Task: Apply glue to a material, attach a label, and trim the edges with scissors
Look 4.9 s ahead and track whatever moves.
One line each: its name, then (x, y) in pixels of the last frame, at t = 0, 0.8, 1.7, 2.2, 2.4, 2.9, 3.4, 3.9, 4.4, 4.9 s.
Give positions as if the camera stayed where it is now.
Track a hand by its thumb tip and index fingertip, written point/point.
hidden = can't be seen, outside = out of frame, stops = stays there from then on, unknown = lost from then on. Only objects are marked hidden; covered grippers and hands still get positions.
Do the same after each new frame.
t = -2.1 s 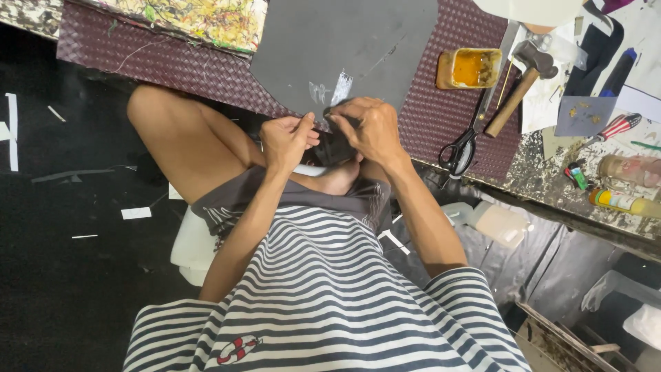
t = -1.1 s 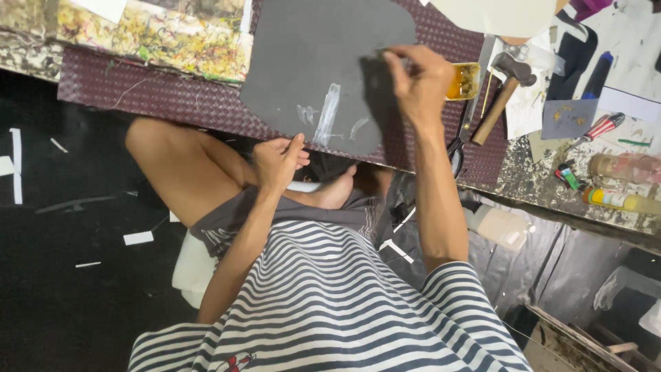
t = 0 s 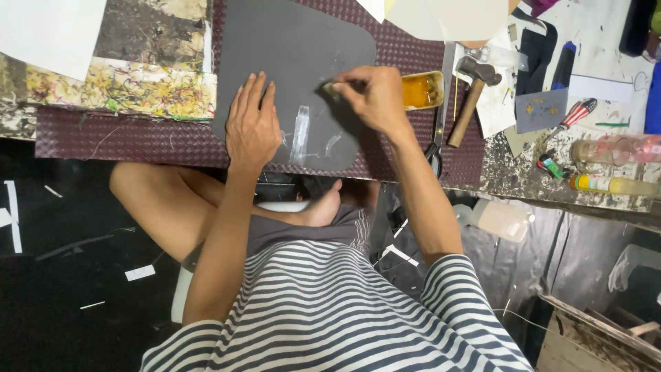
small glue spreader: (329, 89) (301, 76) (305, 60) (309, 12) (309, 14) outside (309, 38) (430, 84) (429, 94) (374, 135)
left hand: (272, 109)/(271, 84) (269, 107)/(266, 82) (267, 109)/(266, 83) (269, 109)/(267, 83) (269, 110)/(266, 83) (268, 108)/(266, 82) (268, 108)/(267, 82) (279, 113)/(276, 82) (285, 131)/(271, 99) (296, 133)/(276, 101)
right hand: (339, 85)/(336, 78) (307, 72)/(306, 74) (314, 52)/(312, 51) (318, 10)/(313, 8) (314, 11)/(310, 10) outside (311, 32)/(311, 28) (432, 87)/(435, 82) (435, 97)/(437, 94) (379, 138)/(378, 136)

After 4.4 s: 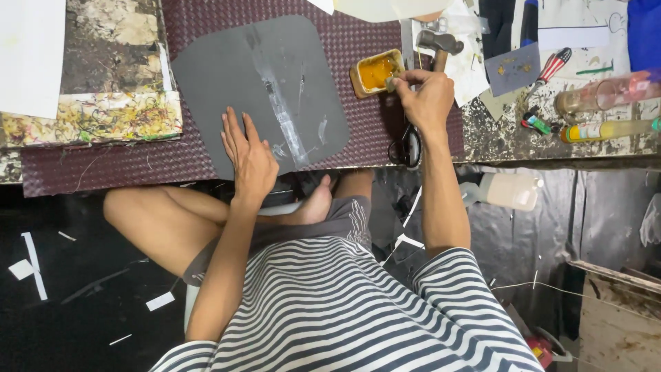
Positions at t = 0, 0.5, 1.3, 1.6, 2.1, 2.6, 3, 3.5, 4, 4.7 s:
dark gray rounded sheet: (262, 95) (263, 98) (262, 103) stops
small glue spreader: (393, 83) (346, 131) (345, 144) (329, 156) (341, 140) (344, 138) (321, 158) (312, 164) (313, 165) (355, 131)
right hand: (398, 84)/(399, 81) (352, 133)/(350, 131) (349, 146)/(349, 142) (331, 156)/(332, 150) (349, 143)/(347, 136) (351, 140)/(348, 136) (328, 159)/(329, 156) (314, 166)/(313, 160) (314, 166)/(315, 161) (359, 132)/(358, 126)

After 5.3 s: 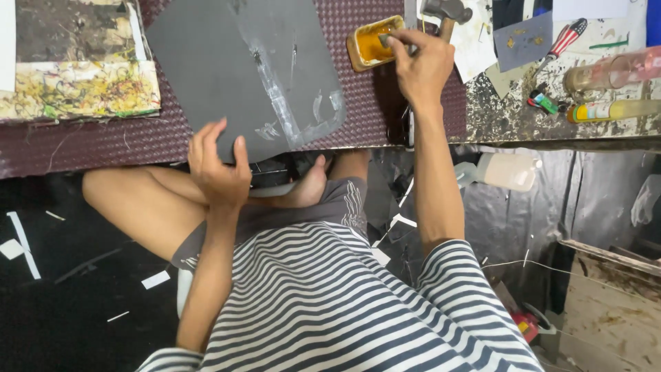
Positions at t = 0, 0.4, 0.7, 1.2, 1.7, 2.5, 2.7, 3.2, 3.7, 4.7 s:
dark gray rounded sheet: (246, 72) (254, 77) (263, 82) (208, 73) (214, 85) (218, 88) (217, 89) (201, 89) (206, 85) (173, 89)
small glue spreader: (385, 40) (391, 55) (407, 63) (311, 95) (292, 93) (266, 138) (271, 129) (386, 46) (403, 70) (279, 84)
left hand: (239, 140)/(225, 124) (228, 166)/(210, 164) (248, 173)/(229, 154) (109, 79)/(53, 41) (152, 100)/(107, 74) (234, 125)/(203, 75) (236, 126)/(205, 76) (235, 131)/(206, 91) (204, 173)/(198, 165) (247, 128)/(255, 110)
right hand: (393, 39)/(394, 31) (392, 49)/(395, 45) (414, 61)/(417, 54) (321, 96)/(321, 89) (297, 92)/(298, 86) (270, 139)/(267, 138) (277, 131)/(275, 128) (388, 41)/(394, 34) (405, 66)/(411, 59) (285, 81)/(281, 77)

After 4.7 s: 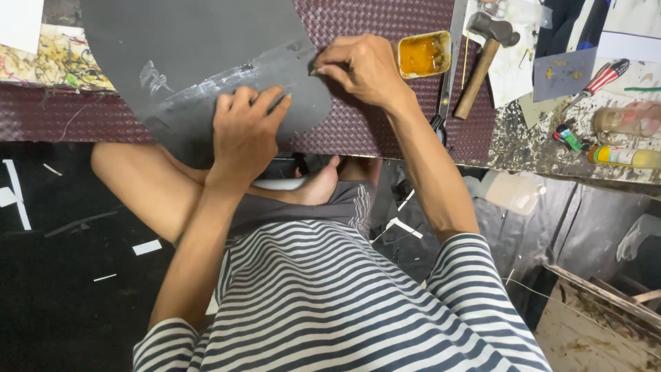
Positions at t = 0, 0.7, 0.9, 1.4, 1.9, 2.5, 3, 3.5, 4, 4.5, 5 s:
dark gray rounded sheet: (205, 62) (208, 65) (209, 63) (207, 64) (211, 68) (213, 79) (215, 85) (216, 84) (218, 85) (203, 85) (211, 67)
small glue spreader: (314, 71) (319, 90) (304, 55) (302, 48) (310, 70) (331, 116) (308, 128) (297, 139) (361, 95) (422, 60) (446, 77)
left hand: (276, 114)/(286, 97) (281, 103)/(286, 93) (280, 105)/(287, 91) (280, 102)/(284, 91) (282, 104)/(287, 93) (280, 115)/(289, 99) (284, 116)/(290, 101) (284, 118)/(290, 103) (284, 111)/(284, 108) (159, 169)/(139, 149) (159, 154)/(152, 138)
right hand: (321, 69)/(318, 65) (325, 84)/(325, 87) (311, 53)/(311, 53) (309, 46)/(305, 46) (318, 68)/(316, 68) (339, 114)/(338, 108) (312, 132)/(312, 127) (301, 141)/(301, 137) (369, 97)/(373, 91) (424, 53)/(431, 49) (453, 74)/(460, 69)

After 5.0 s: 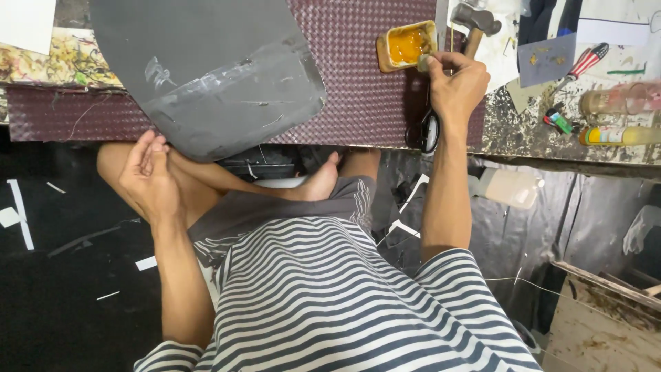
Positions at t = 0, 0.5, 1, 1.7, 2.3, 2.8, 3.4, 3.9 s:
dark gray rounded sheet: (207, 64) (257, 67) (270, 72) (269, 76) (268, 76) (269, 74) stops
small glue spreader: (424, 63) (337, 100) (311, 79) (312, 73) (337, 48) (335, 48) (281, 132) (299, 111)
left hand: (159, 147)/(152, 133) (254, 151)/(247, 144) (267, 153)/(263, 149) (265, 155)/(264, 151) (267, 155)/(264, 151) (269, 155)/(266, 150) (271, 150)/(267, 147) (273, 151)/(269, 148)
right hand: (430, 59)/(436, 54) (343, 99)/(344, 93) (315, 81)/(315, 80) (316, 70)/(316, 69) (335, 41)/(339, 41) (337, 44)/(341, 39) (285, 134)/(286, 132) (303, 111)/(302, 111)

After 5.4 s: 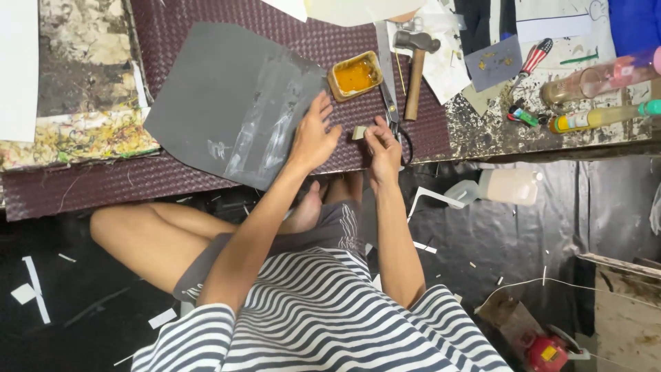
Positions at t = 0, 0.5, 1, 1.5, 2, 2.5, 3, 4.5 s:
dark gray rounded sheet: (238, 105) (238, 105) (228, 101) (229, 102) (240, 103) (251, 118) (226, 107) (261, 121)
small glue spreader: (358, 132) (377, 105) (313, 63) (309, 78) (348, 122) (422, 181) (497, 143) hidden
small tub of amber glue: (355, 76) (364, 66) stops
left hand: (339, 130)/(322, 93) (325, 120)/(335, 88) (202, 83)/(205, 47) (217, 92)/(205, 50) (215, 82)/(212, 52) (215, 80)/(183, 46) (162, 184)/(109, 148) (229, 190)/(234, 201)
right hand: (368, 132)/(367, 134) (383, 107)/(389, 104) (317, 63)/(313, 60) (313, 75)/(312, 74) (351, 127)/(353, 119) (429, 188)/(433, 184) (497, 153)/(500, 150) (341, 75)/(417, 47)

